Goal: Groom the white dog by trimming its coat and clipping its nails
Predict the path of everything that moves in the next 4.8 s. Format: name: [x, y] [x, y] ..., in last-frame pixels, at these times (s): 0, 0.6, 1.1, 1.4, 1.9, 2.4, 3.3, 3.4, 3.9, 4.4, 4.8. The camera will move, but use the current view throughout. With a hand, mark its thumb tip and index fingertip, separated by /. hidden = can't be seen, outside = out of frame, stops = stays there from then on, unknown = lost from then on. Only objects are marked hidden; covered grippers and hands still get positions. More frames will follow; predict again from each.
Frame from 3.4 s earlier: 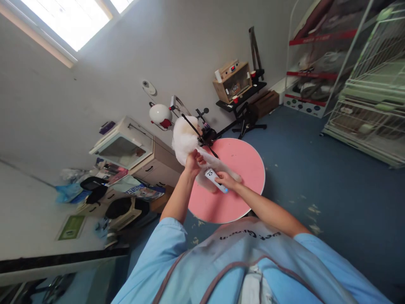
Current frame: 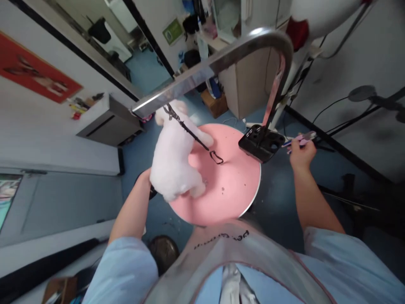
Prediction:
white dog: hidden [170, 147] [172, 143] [177, 157] [167, 176] [167, 179] [158, 185] [158, 185] [158, 192] [158, 193] [160, 190]
pink and blue nail clippers: [300, 140] [249, 212] [250, 215] [250, 217] [243, 216] [233, 211] [225, 232] [225, 232] [234, 240] [226, 240] [228, 232]
right hand: [291, 141]/[291, 141] [252, 203]/[248, 203] [245, 213]/[245, 210] [241, 218]/[245, 205] [238, 204]/[244, 196] [233, 204]/[237, 193] [224, 231]/[221, 222] [223, 231]/[220, 222] [224, 239]/[227, 227] [219, 237]/[221, 229] [220, 229]/[224, 220]

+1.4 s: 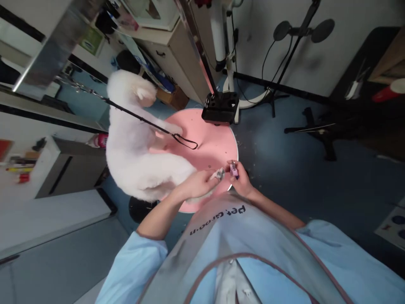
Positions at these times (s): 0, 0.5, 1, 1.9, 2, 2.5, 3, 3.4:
white dog: [131, 144] [126, 164] [125, 166] [116, 174] [116, 175] [118, 179] [118, 180] [116, 175]
pink and blue nail clippers: [234, 170] [224, 169] [214, 170] [210, 188] [210, 188] [218, 188] [212, 193] [214, 187]
left hand: [222, 177]/[215, 184] [211, 185]/[202, 188] [203, 183]/[201, 184] [203, 196]/[199, 198] [203, 196]/[199, 199] [203, 201]/[197, 204] [202, 202]/[202, 202] [194, 192]/[196, 192]
right hand: [226, 174]/[226, 163] [214, 161]/[217, 152] [210, 163]/[211, 153] [210, 188]/[202, 181] [209, 188]/[202, 182] [210, 193]/[208, 181] [206, 194]/[203, 186] [206, 188]/[205, 179]

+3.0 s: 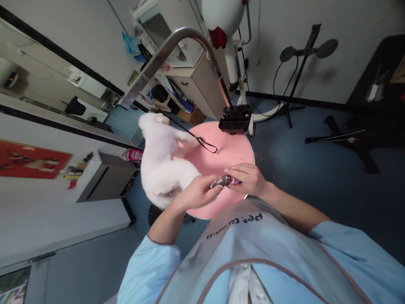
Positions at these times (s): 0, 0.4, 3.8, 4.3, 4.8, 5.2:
white dog: [160, 162] [160, 158] [124, 162] [122, 156] [126, 152] [111, 161]
pink and blue nail clippers: [231, 180] [232, 177] [162, 230] [168, 220] [160, 221] [153, 230]
left hand: [222, 186]/[222, 189] [216, 177]/[217, 179] [160, 203]/[151, 212] [158, 197]/[154, 205] [163, 198]/[159, 204] [138, 223]/[147, 215]
right hand: [226, 182]/[223, 173] [226, 179]/[224, 169] [158, 227]/[163, 228] [166, 220]/[171, 220] [159, 217]/[169, 213] [151, 220]/[161, 217]

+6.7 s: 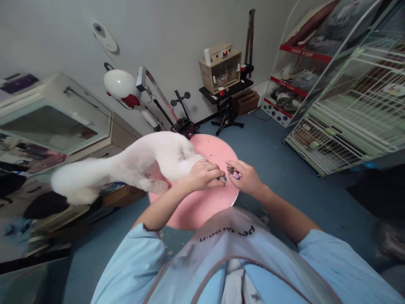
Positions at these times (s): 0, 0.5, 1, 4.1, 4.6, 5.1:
white dog: [139, 159] [142, 158] [142, 158] [137, 167] [121, 174] [96, 183]
pink and blue nail clippers: [234, 172] [228, 179] [228, 177] [179, 214] [137, 222] [99, 246]
left hand: [221, 185]/[224, 176] [218, 181]/[218, 178] [221, 178]/[218, 175] [160, 208]/[164, 210] [140, 234]/[143, 235] [108, 238]/[113, 225]
right hand: [230, 174]/[223, 166] [224, 176]/[219, 170] [224, 174]/[221, 172] [176, 220]/[174, 215] [130, 231]/[129, 221] [89, 254]/[103, 232]

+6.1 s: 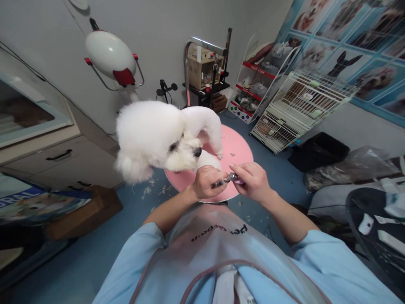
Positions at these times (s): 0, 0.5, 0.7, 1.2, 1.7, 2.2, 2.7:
pink and blue nail clippers: [236, 178] [235, 179] [234, 178] [234, 180] [240, 179] [229, 181] [227, 177]
left hand: [227, 182]/[227, 180] [227, 182]/[226, 182] [227, 184]/[225, 183] [230, 184]/[224, 185] [234, 191]/[226, 185] stops

